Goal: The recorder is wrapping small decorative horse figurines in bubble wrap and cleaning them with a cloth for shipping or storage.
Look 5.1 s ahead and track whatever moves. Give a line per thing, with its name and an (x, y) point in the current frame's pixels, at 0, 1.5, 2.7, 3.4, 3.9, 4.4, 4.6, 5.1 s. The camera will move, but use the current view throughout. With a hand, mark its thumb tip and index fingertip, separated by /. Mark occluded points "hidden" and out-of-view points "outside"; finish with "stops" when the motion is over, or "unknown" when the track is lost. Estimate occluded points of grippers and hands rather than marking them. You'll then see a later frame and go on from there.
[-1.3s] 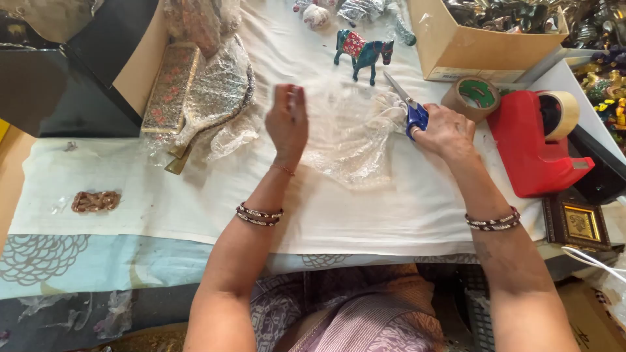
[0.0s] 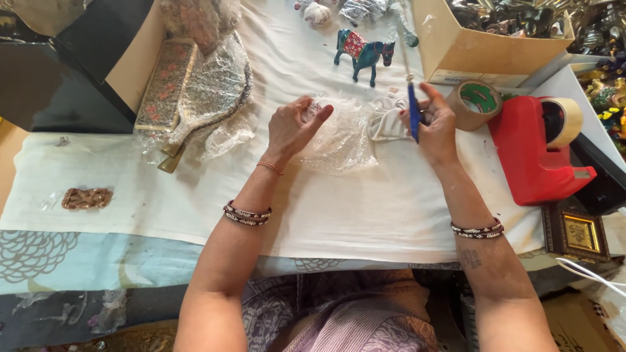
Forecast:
blue-handled scissors: (412, 93) (361, 127) (363, 124) (362, 129) (360, 129) (366, 120) (369, 121) (359, 140)
clear bubble wrap sheet: (337, 137) (290, 80) (309, 121) (304, 120) (308, 130) (310, 121) (294, 119) (303, 132)
left hand: (332, 111)/(312, 121) (320, 113)/(322, 85) (307, 98)/(292, 99) (301, 106)/(299, 63) (284, 84)/(275, 118) (278, 89)/(268, 64) (263, 78)/(250, 62) (284, 83)/(275, 64)
right hand: (404, 111)/(421, 85) (360, 151)/(356, 130) (363, 151)/(362, 129) (364, 157)/(359, 133) (359, 157)/(367, 123) (367, 147)/(373, 118) (370, 150)/(374, 121) (384, 167)/(359, 142)

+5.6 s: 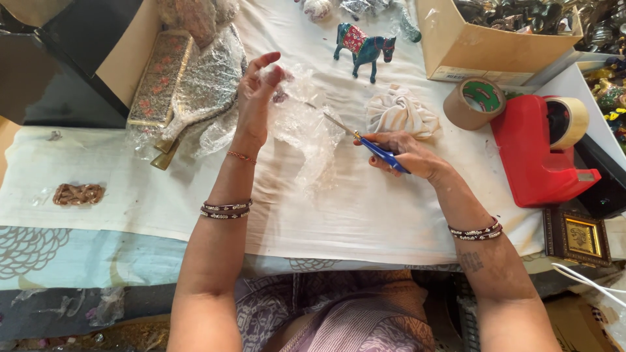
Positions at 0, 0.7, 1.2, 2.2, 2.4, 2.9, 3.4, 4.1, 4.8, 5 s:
clear bubble wrap sheet: (308, 127) (312, 126) (316, 133) (313, 130) (312, 128) (312, 133) (313, 136) (320, 143) (320, 146) (317, 140)
left hand: (282, 71)/(277, 57) (307, 99)/(294, 65) (312, 110)/(303, 69) (307, 100)/(289, 63) (304, 97)/(285, 62) (308, 105)/(294, 70) (309, 106)/(297, 71) (315, 118)/(309, 79) (310, 107)/(304, 68) (299, 97)/(296, 76)

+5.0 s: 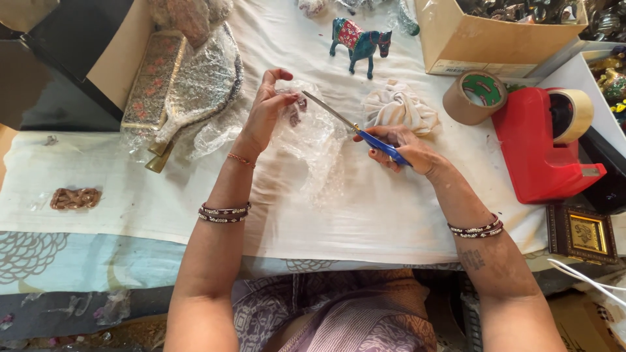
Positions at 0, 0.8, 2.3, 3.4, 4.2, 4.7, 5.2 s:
blue-handled scissors: (359, 130) (358, 130) (399, 95) (391, 101) (371, 115) (370, 112) (413, 89)
clear bubble wrap sheet: (315, 139) (325, 147) (339, 129) (339, 138) (329, 137) (322, 139) (348, 125)
left hand: (295, 95)/(291, 74) (316, 106)/(318, 75) (299, 90)/(279, 53) (299, 83)/(318, 92) (305, 91)/(296, 75) (251, 76)/(235, 69) (301, 87)/(278, 52)
right hand: (378, 156)/(356, 139) (370, 152)/(354, 142) (380, 129)/(389, 98) (377, 128)/(387, 100) (368, 140)/(373, 115) (370, 143)/(368, 118) (394, 119)/(404, 91)

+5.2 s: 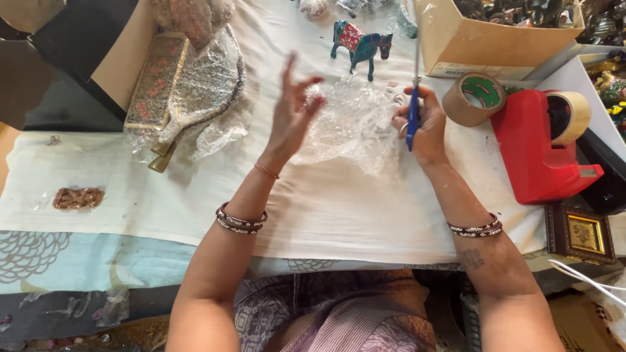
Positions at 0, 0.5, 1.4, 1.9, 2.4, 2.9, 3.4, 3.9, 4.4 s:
blue-handled scissors: (415, 90) (431, 88) (427, 84) (388, 111) (386, 116) (399, 102) (370, 117) (397, 108) (396, 109)
clear bubble wrap sheet: (350, 125) (356, 122) (364, 116) (358, 136) (352, 149) (352, 136) (309, 97) (318, 121) (328, 129)
left hand: (304, 87)/(281, 52) (291, 79)/(262, 58) (318, 116)/(329, 81) (350, 116)/(350, 81) (354, 137)/(348, 126) (333, 113)/(338, 108) (282, 84)/(279, 80) (347, 122)/(350, 122) (365, 137)/(363, 94)
right hand: (396, 119)/(406, 92) (404, 111)/(422, 87) (407, 107)/(415, 89) (375, 137)/(384, 110) (377, 136)/(387, 111) (380, 126)/(397, 99) (362, 142)/(372, 111) (377, 129)/(386, 108) (378, 137)/(387, 108)

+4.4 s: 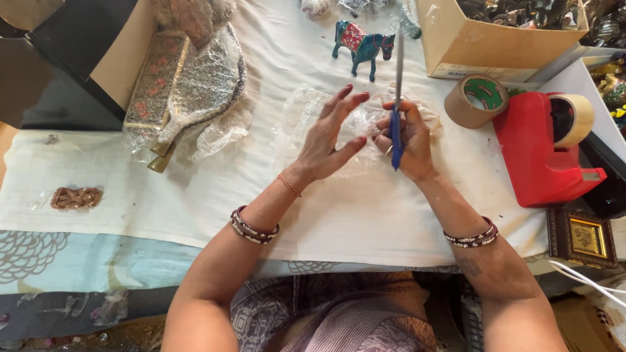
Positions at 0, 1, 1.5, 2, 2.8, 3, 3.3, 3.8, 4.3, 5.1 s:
blue-handled scissors: (396, 110) (407, 103) (399, 103) (381, 108) (357, 128) stops
clear bubble wrap sheet: (328, 129) (330, 135) (320, 132) (278, 116) (271, 114) (271, 114) (272, 113) (274, 115) (278, 120) (278, 119)
left hand: (365, 137)/(363, 94) (382, 171)/(363, 125) (351, 146)/(359, 132) (322, 94)/(313, 94) (305, 81)/(308, 84) (306, 82)/(309, 85) (306, 83)/(311, 87) (310, 86)/(316, 92) (323, 100)/(322, 107) (316, 91)/(317, 98)
right hand: (377, 137)/(387, 108) (379, 126)/(399, 100) (375, 127)/(392, 103) (371, 135)/(374, 107) (362, 155)/(356, 133) (365, 155)/(355, 134) stops

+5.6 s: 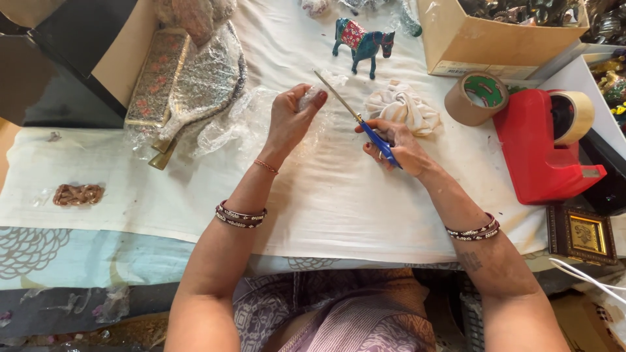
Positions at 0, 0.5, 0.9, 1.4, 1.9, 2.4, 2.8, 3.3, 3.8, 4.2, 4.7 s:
blue-handled scissors: (362, 121) (359, 125) (376, 106) (414, 87) (462, 77) (429, 93) (369, 113) (370, 114) (389, 98) (394, 95) (399, 93)
clear bubble wrap sheet: (281, 117) (277, 118) (288, 113) (332, 120) (361, 128) (359, 132) (351, 145) (340, 145) (355, 115) (353, 108) (347, 110)
left hand: (326, 92)/(325, 100) (314, 86)/(316, 93) (332, 102)/(316, 94) (328, 115)/(328, 97) (299, 105)/(298, 101) (311, 100)/(302, 115) (337, 117)/(328, 96) (318, 101)/(317, 102) (335, 102)/(331, 82) (341, 174)/(350, 130) (255, 66)/(263, 76)
right hand: (363, 148)/(358, 132) (365, 150)/(356, 136) (366, 140)/(369, 110) (389, 117)/(404, 92) (431, 97)/(453, 82) (405, 102)/(429, 83) (365, 141)/(372, 115) (366, 139)/(374, 113) (381, 123)/(390, 98) (391, 119)/(401, 96) (391, 115)/(403, 96)

